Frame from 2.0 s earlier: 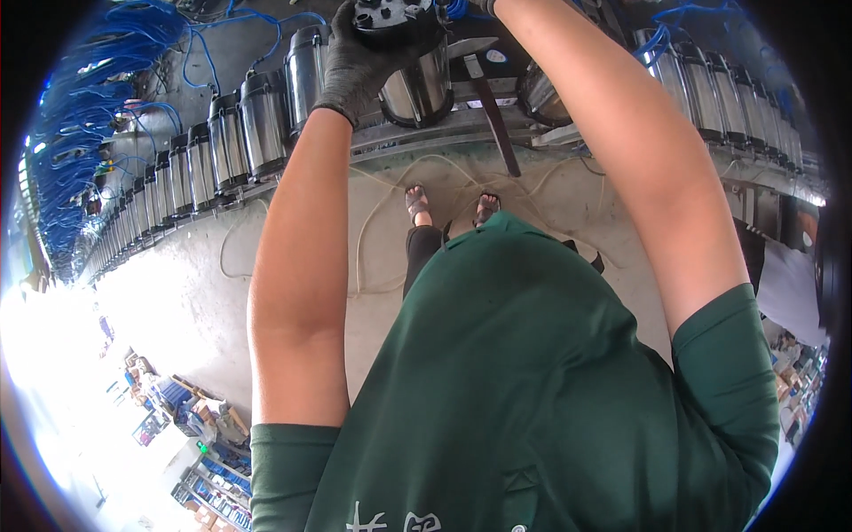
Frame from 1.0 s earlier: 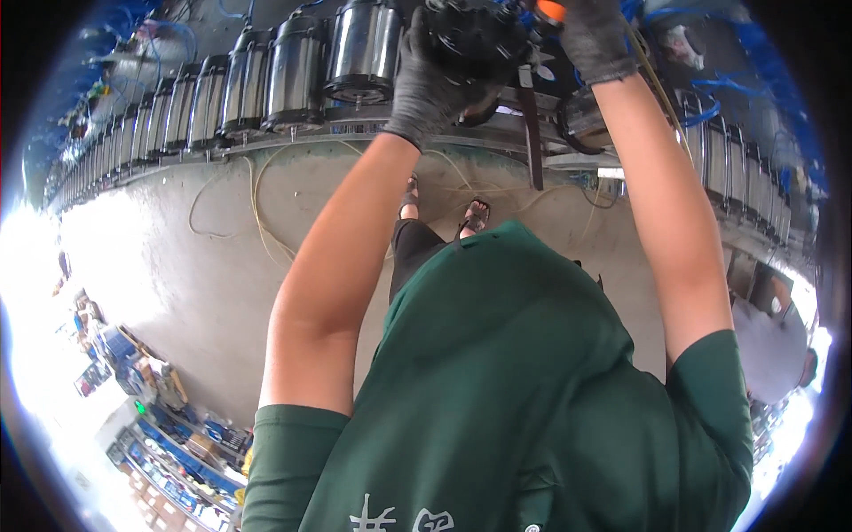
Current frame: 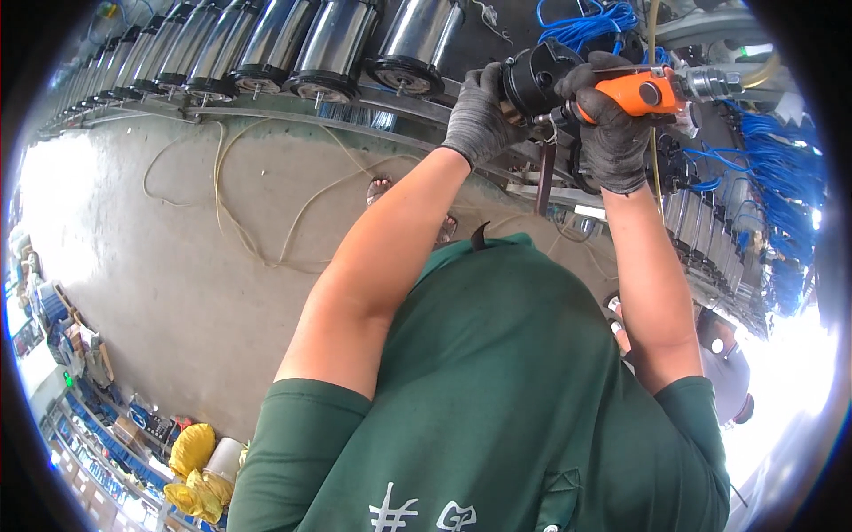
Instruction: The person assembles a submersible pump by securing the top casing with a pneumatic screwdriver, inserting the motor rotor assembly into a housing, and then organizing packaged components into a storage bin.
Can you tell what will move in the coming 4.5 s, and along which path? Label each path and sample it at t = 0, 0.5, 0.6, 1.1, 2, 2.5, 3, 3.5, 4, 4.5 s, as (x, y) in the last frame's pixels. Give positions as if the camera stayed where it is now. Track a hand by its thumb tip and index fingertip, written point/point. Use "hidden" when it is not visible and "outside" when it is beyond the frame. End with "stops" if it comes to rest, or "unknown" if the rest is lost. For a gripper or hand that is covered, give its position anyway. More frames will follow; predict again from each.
orange pneumatic screwdriver: (631, 96) (699, 124) (732, 161) (669, 296) (702, 197) (685, 166) (680, 162) (696, 178) (703, 190) (744, 202)
steel pump with black cap: (583, 162) (583, 162) (583, 162) (583, 162) (603, 150) (590, 163) (576, 158) (600, 156) (609, 161) (616, 173)
left hand: (535, 129)/(501, 65) (527, 131)/(508, 65) (523, 119)/(513, 58) (655, 321)/(663, 324) (611, 179)/(622, 162) (617, 172)/(620, 155) (610, 173)/(607, 135) (618, 190)/(609, 151) (611, 162)/(610, 151) (604, 184)/(609, 150)
right hand: (579, 95)/(585, 60) (656, 107)/(671, 65) (686, 145)/(705, 109) (648, 286)/(666, 273) (685, 177)/(695, 168) (662, 155)/(673, 138) (655, 153)/(669, 136) (673, 164)/(686, 150) (700, 178)/(700, 165) (730, 176)/(738, 165)

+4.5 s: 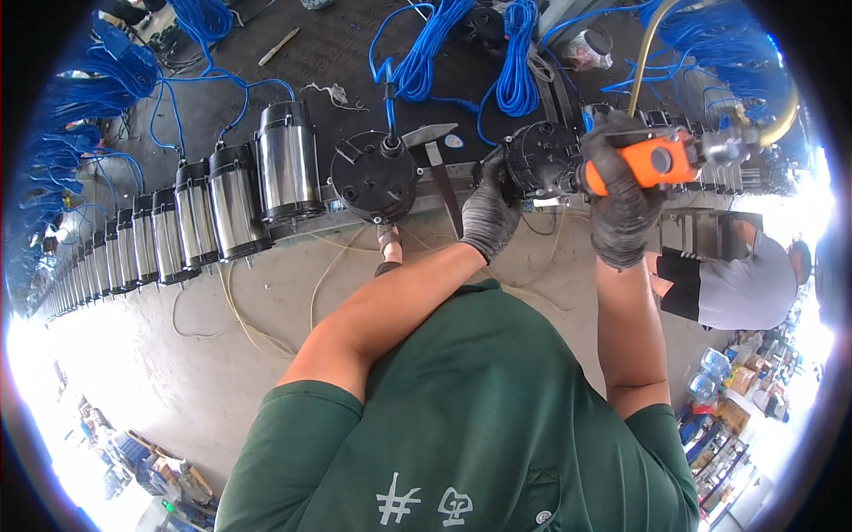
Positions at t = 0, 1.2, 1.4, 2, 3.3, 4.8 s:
orange pneumatic screwdriver: (643, 162) (570, 93) (535, 98) (531, 80) (636, 164) (693, 123)
steel pump with black cap: (541, 160) (525, 156) (500, 168) (494, 172) (552, 180) (497, 146)
left hand: (514, 195)/(503, 159) (546, 177)/(532, 141) (526, 174)/(512, 136) (508, 162)/(499, 133) (549, 191)/(555, 131) (550, 202)/(560, 189)
right hand: (602, 148)/(618, 114) (520, 93)/(543, 73) (490, 111)/(504, 81) (505, 93)/(515, 70) (603, 162)/(614, 139) (662, 123)/(664, 100)

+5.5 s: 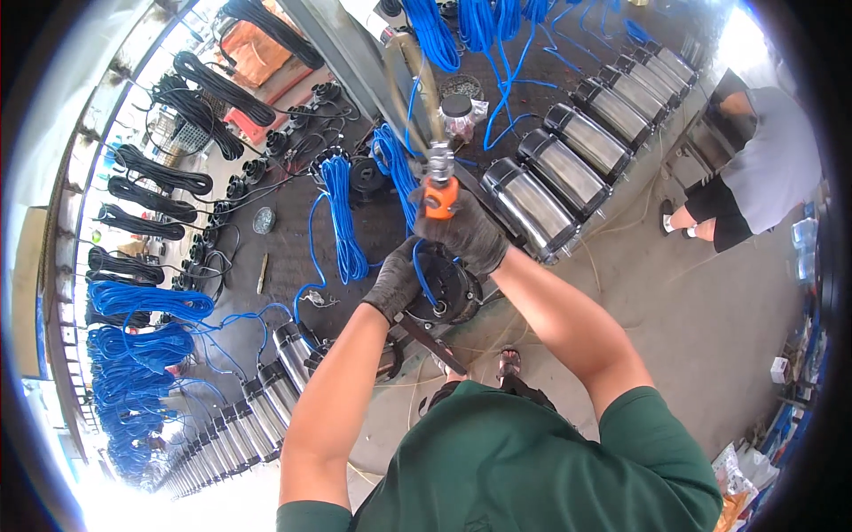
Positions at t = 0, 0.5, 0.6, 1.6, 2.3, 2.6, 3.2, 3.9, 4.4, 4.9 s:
orange pneumatic screwdriver: (439, 198) (433, 208) (427, 210) (415, 206) (405, 142) (507, 192) (592, 130) (579, 137) stops
left hand: (431, 256)/(432, 241) (429, 249)/(436, 238) (432, 246)/(440, 237) (430, 244)/(438, 241) (446, 250)/(451, 245) (439, 245)/(452, 236) (403, 256)/(406, 251) (397, 262)/(404, 261) (412, 251)/(411, 244) (414, 255)/(412, 237)
right hand: (417, 223)/(414, 191) (409, 233)/(401, 209) (410, 234)/(401, 209) (402, 234)/(395, 209) (379, 179)/(383, 155) (434, 178)/(471, 140) (577, 141)/(596, 122) (535, 209)/(535, 193) (452, 318)/(463, 281) (466, 300)/(469, 279)

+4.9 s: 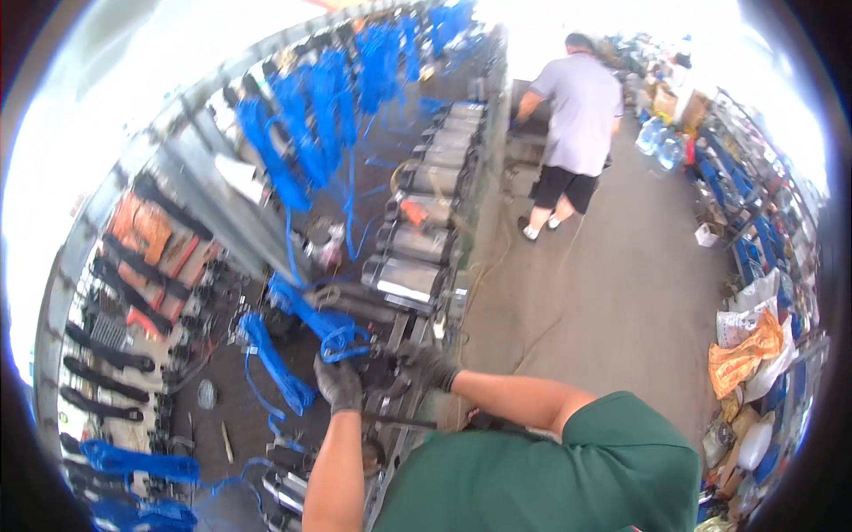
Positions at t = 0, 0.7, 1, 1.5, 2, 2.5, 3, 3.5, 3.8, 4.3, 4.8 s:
left hand: (341, 354)/(333, 341) (342, 347)/(333, 345) (339, 349)/(330, 322) (326, 351)/(320, 340) (320, 362)/(315, 351) (277, 360)/(278, 349) (363, 400)/(343, 401) (377, 396)/(365, 393) (371, 399)/(361, 394) (353, 397)/(341, 385) (344, 390)/(340, 379)
right hand: (399, 371)/(392, 355) (405, 372)/(397, 359) (405, 359)/(397, 345) (390, 349)/(387, 340) (373, 328)/(366, 316) (380, 316)/(371, 302) (373, 323)/(364, 321) (383, 338)/(369, 335) (391, 338)/(374, 333) (379, 337)/(369, 335) (366, 325)/(350, 323)

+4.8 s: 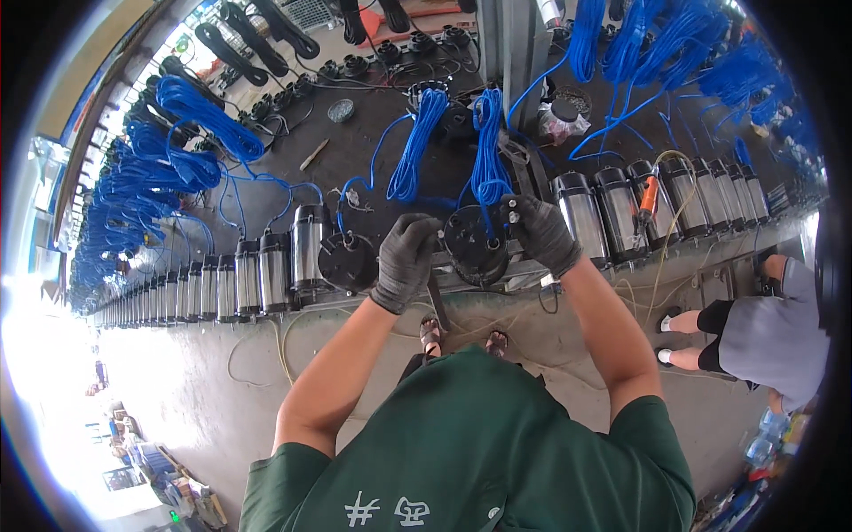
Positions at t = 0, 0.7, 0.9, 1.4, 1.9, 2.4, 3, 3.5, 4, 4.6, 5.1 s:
steel pump with black cap: (477, 243) (477, 243) (477, 243) (477, 243) (477, 243) (477, 243) (484, 264) (447, 200) (434, 212) (441, 212) (451, 218)
hammer with dark handle: (435, 293) (435, 293) (435, 293) (435, 293) (435, 293) (435, 293) (435, 293) (435, 293) (410, 279) (417, 278) (484, 218)
bunch of long steel bolts: hidden (402, 235) (383, 191) (348, 154) (346, 177) stops
coiled blue power cable: (417, 145) (417, 145) (417, 145) (417, 145) (417, 145) (394, 153) (347, 158) stops
left hand: (429, 234)/(436, 224) (421, 190)/(412, 155) (405, 238)/(422, 211) (358, 168)/(365, 172) (380, 150)/(387, 134) (377, 190)/(388, 191) (505, 272)/(536, 232) (418, 111)/(422, 119) (389, 126)/(390, 115) (400, 209)/(423, 171) (402, 212)/(432, 179)
right hand: (511, 215)/(503, 197) (469, 154)/(430, 161) (441, 122)/(408, 153) (510, 213)/(506, 204) (515, 361)/(516, 357) (487, 311)/(495, 306) (490, 288)/(488, 285) (476, 246)/(489, 237) (429, 291)/(447, 269) (416, 286)/(432, 278) (497, 229)/(501, 212)

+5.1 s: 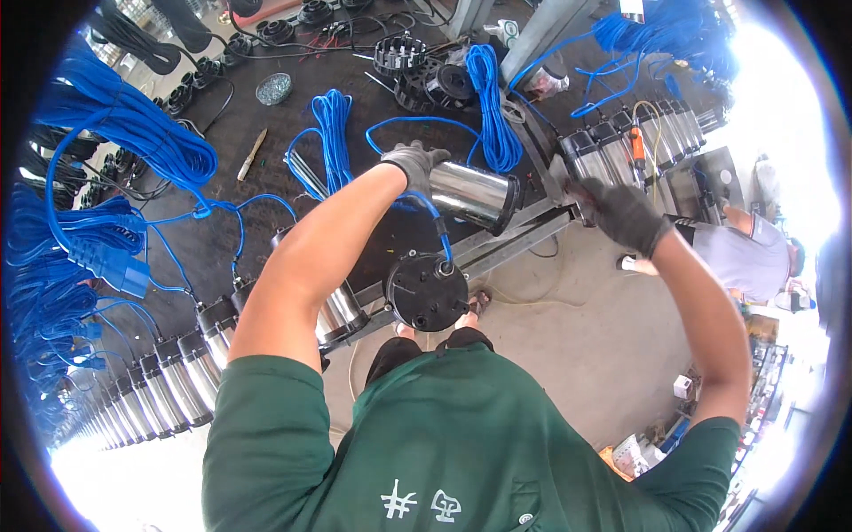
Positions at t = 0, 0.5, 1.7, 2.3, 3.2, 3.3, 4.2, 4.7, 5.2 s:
steel pump with black cap: (465, 194) (464, 204) (465, 194) (477, 208) (481, 216) (482, 211) (479, 208) (483, 209) (486, 225)
hammer with dark handle: (599, 206) (542, 202) (501, 159) (541, 198) (560, 223) (562, 207) (550, 182) (561, 194) (561, 194)
left hand: (421, 202)/(440, 155) (425, 203)/(449, 164) (424, 205)/(446, 158) (434, 210)/(459, 166) (434, 215)/(460, 171) (435, 214)/(461, 169) (414, 171)/(403, 148) (466, 161)/(433, 154) (480, 180)/(414, 188)
right hand: (578, 208)/(571, 189) (540, 204)/(536, 194) (524, 176)/(514, 170) (544, 195)/(532, 189) (545, 219)/(544, 211) (551, 211)/(549, 203) (543, 187)/(546, 167) (515, 210)/(504, 219) (505, 254)/(501, 244)

